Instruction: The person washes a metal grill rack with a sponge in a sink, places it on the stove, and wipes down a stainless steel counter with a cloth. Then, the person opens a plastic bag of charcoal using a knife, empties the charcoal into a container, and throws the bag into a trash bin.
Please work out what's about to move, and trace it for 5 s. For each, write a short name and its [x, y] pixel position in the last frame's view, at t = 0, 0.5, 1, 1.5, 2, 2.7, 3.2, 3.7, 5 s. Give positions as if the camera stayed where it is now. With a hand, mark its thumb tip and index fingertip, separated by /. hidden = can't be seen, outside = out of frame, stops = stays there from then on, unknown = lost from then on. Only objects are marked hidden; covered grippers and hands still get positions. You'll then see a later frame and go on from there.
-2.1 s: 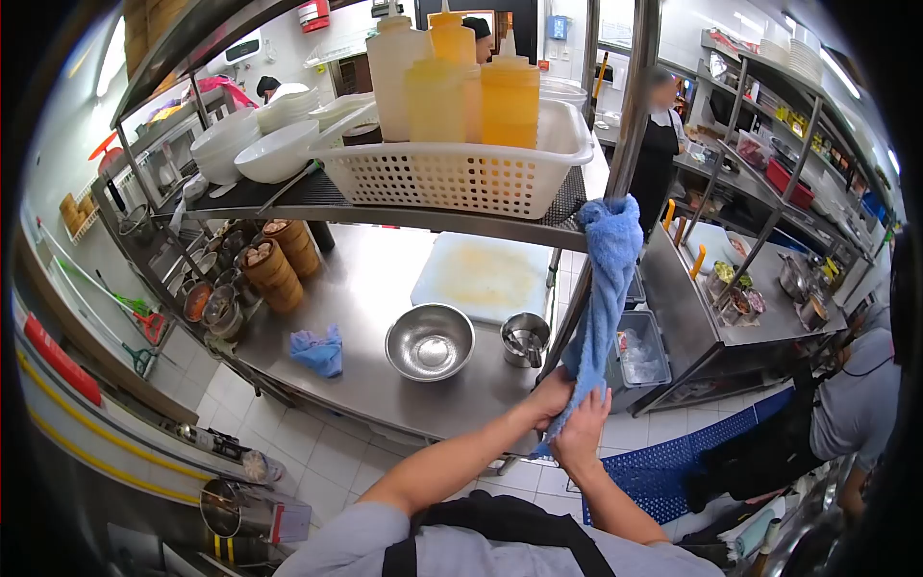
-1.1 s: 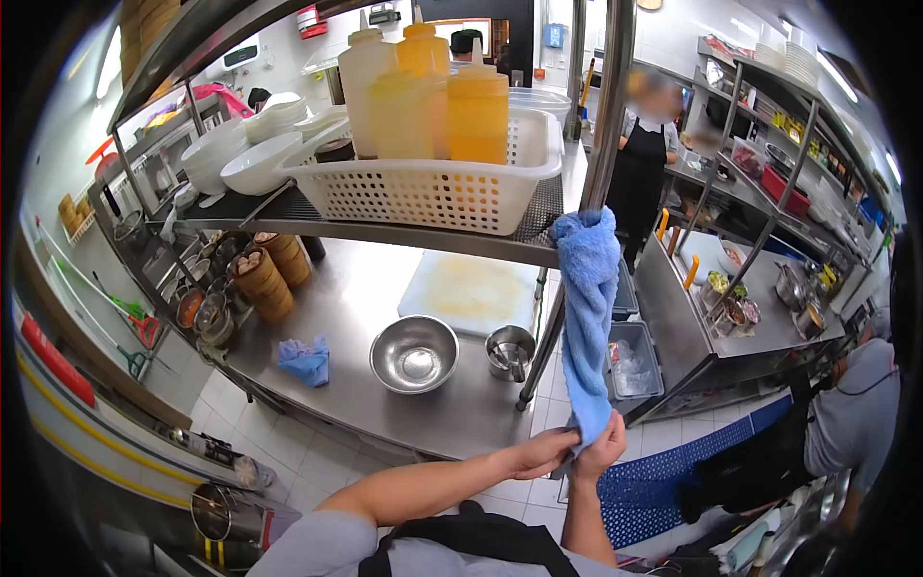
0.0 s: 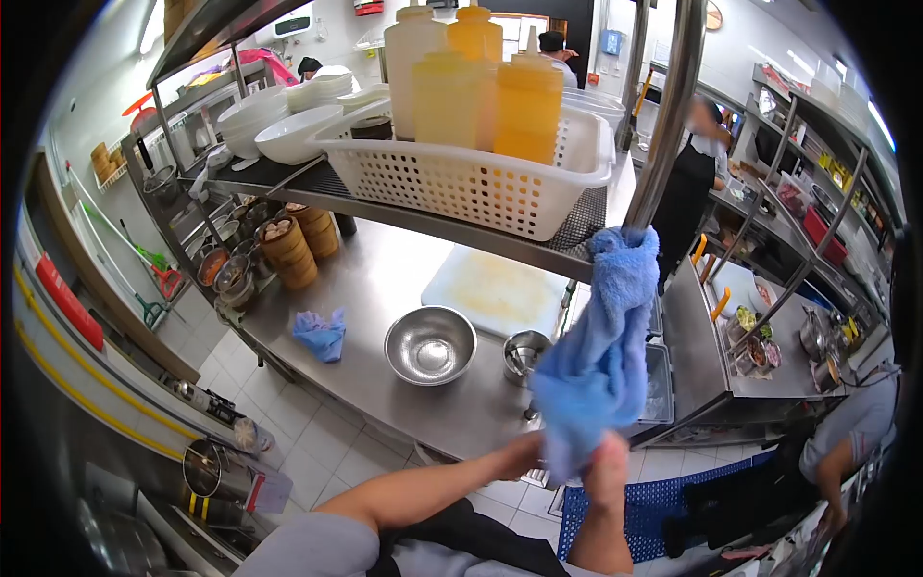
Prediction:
long blue towel: [603, 353] [586, 371] [575, 370] [587, 363] [584, 359] [583, 373] stops
left hand: [557, 424]/[569, 430] [559, 461]/[568, 430] [549, 473]/[561, 461] [589, 472]/[599, 455] [578, 470]/[591, 455] [160, 203]/[169, 166] unknown
right hand: [601, 438]/[579, 429] [576, 435]/[589, 407] [578, 437]/[572, 425] [578, 416]/[585, 420] [643, 395]/[620, 406] [694, 313]/[683, 349] unknown

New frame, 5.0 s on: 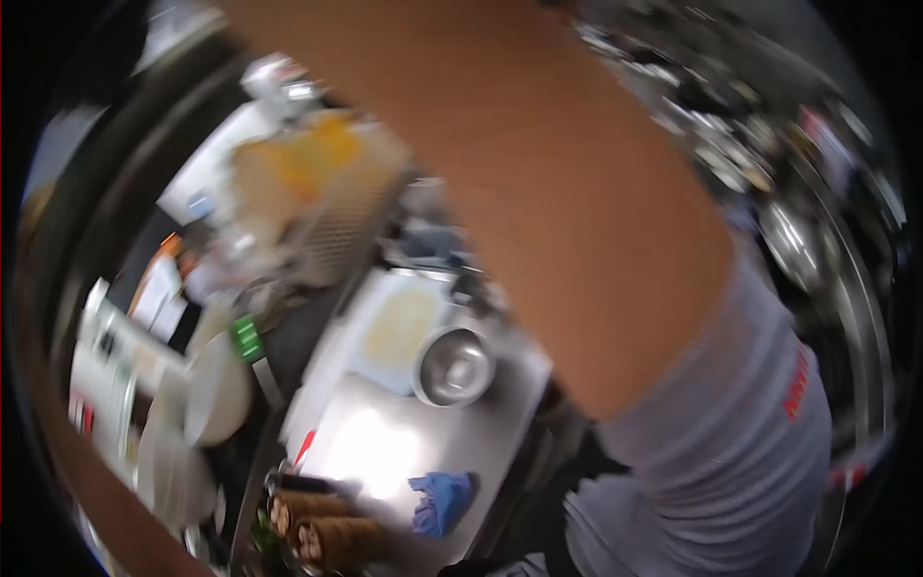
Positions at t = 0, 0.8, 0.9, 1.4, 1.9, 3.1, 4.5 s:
plastic charcoal bag: hidden [679, 357] [699, 349] [707, 328] [712, 335] hidden [874, 387]
left hand: [80, 177]/[71, 175] [633, 350]/[650, 340] [653, 343]/[665, 333] [663, 312]/[673, 310] [664, 330]/[675, 324] unknown
right hand: [178, 0]/outside [719, 325]/[721, 320] [736, 321]/[739, 317] [737, 295]/[743, 289] [753, 306]/[751, 309] unknown

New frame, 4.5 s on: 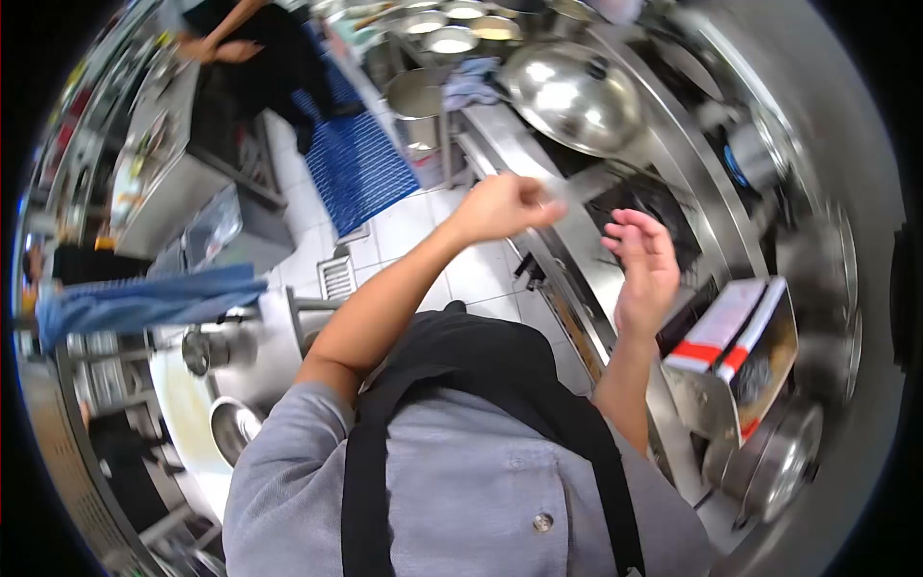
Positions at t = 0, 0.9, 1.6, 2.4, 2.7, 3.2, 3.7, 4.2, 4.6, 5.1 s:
long blue towel: [144, 300] [144, 300] [154, 359] [162, 361] [159, 371] [154, 372] [144, 341] [143, 294] [182, 424] hidden
large knife with yellow handle: [131, 198] [131, 198] [131, 198] [131, 198] [131, 198] [131, 198] [123, 199] [125, 186] [129, 163] [475, 151]
left hand: [547, 206]/[540, 200] [176, 379]/[178, 360] [128, 309]/[119, 336] [124, 316]/[122, 344] [128, 328]/[128, 359] [136, 333]/[142, 360] [139, 327]/[127, 363] [125, 300]/[116, 325] [184, 343]/[173, 354] [195, 253]/[195, 210]
right hand: [630, 232]/[628, 216] [158, 354]/[150, 354] unknown

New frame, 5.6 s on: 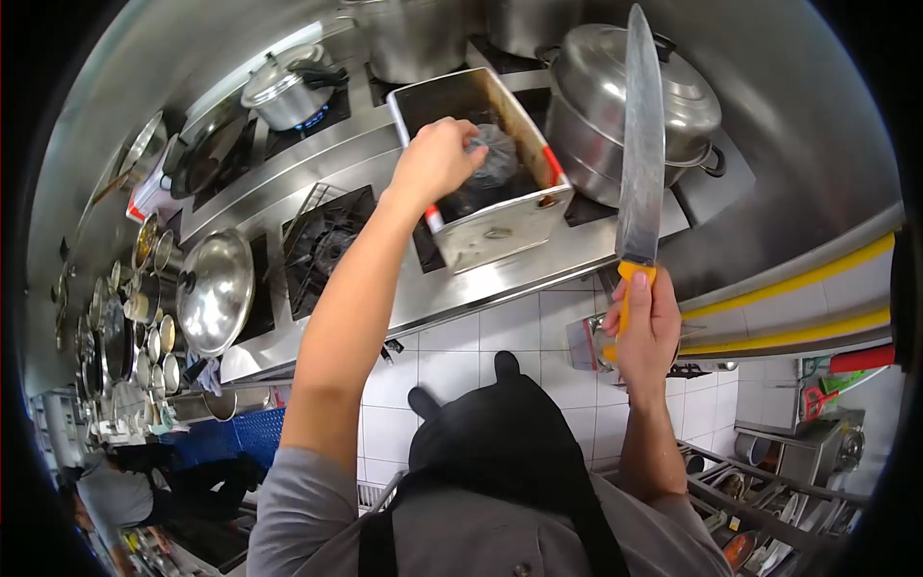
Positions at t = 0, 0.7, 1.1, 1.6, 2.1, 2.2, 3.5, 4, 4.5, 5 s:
large knife with yellow handle: [639, 202] [547, 163] [515, 154] [489, 169] [540, 156] [556, 151] [267, 556] outside outside outside
left hand: [476, 156]/[469, 138] [479, 130]/[474, 127] [485, 132]/[486, 131] [472, 117]/[471, 114] [444, 125]/[437, 125] [442, 132]/[437, 132] outside outside outside outside
right hand: [634, 275]/[619, 272] [540, 179]/[534, 194] [510, 166]/[504, 184] [489, 169]/[482, 187] [545, 164]/[541, 184] [567, 165]/[562, 186] [288, 531]/[291, 524] outside outside outside

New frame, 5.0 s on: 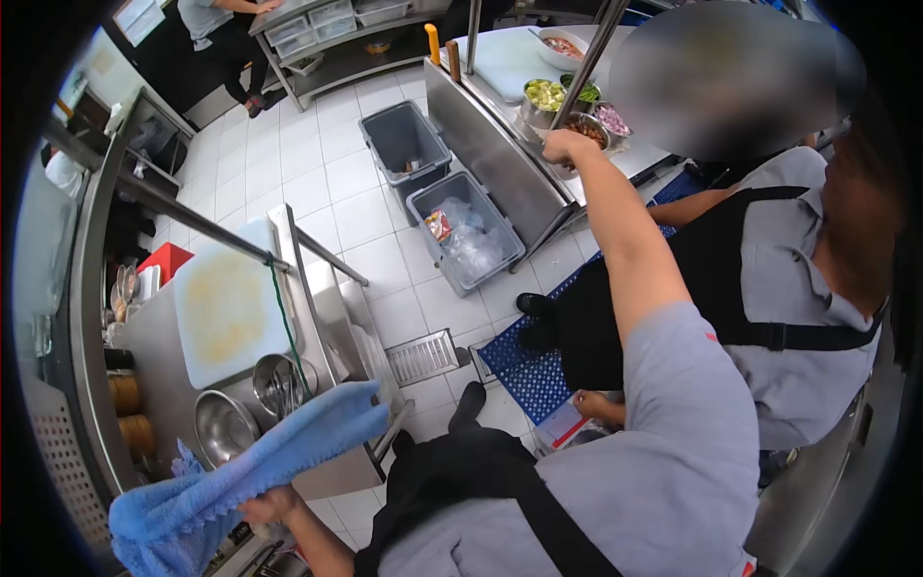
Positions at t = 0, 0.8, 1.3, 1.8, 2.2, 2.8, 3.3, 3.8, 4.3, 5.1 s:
long blue towel: [238, 476] [307, 493] hidden hidden hidden hidden hidden hidden hidden [278, 390]
left hand: [231, 479]/[216, 463] [254, 493]/[259, 466] outside outside outside outside outside outside outside outside
right hand: [551, 156]/[553, 158] [473, 494]/[478, 489] outside outside outside outside outside outside outside unknown

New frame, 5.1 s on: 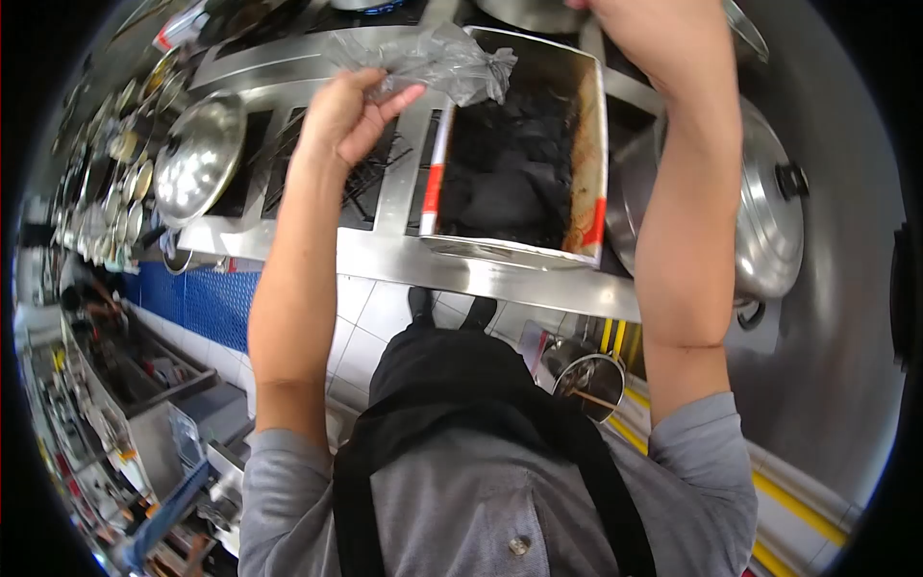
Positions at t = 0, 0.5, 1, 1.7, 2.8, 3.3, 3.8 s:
plastic charcoal bag: [430, 63] [205, 298] [181, 422] [161, 436] hidden hidden hidden
left hand: [378, 70]/[389, 64] [215, 307]/[217, 297] [180, 419]/[183, 415] [190, 446]/[192, 448] [200, 437]/[200, 439] [299, 370]/[301, 364] [320, 379]/[314, 370]
right hand: outside [211, 309]/[226, 292] [187, 420]/[183, 419] [161, 431]/[156, 427] [247, 376]/[261, 366] [538, 387]/[540, 392] [574, 432]/[571, 435]

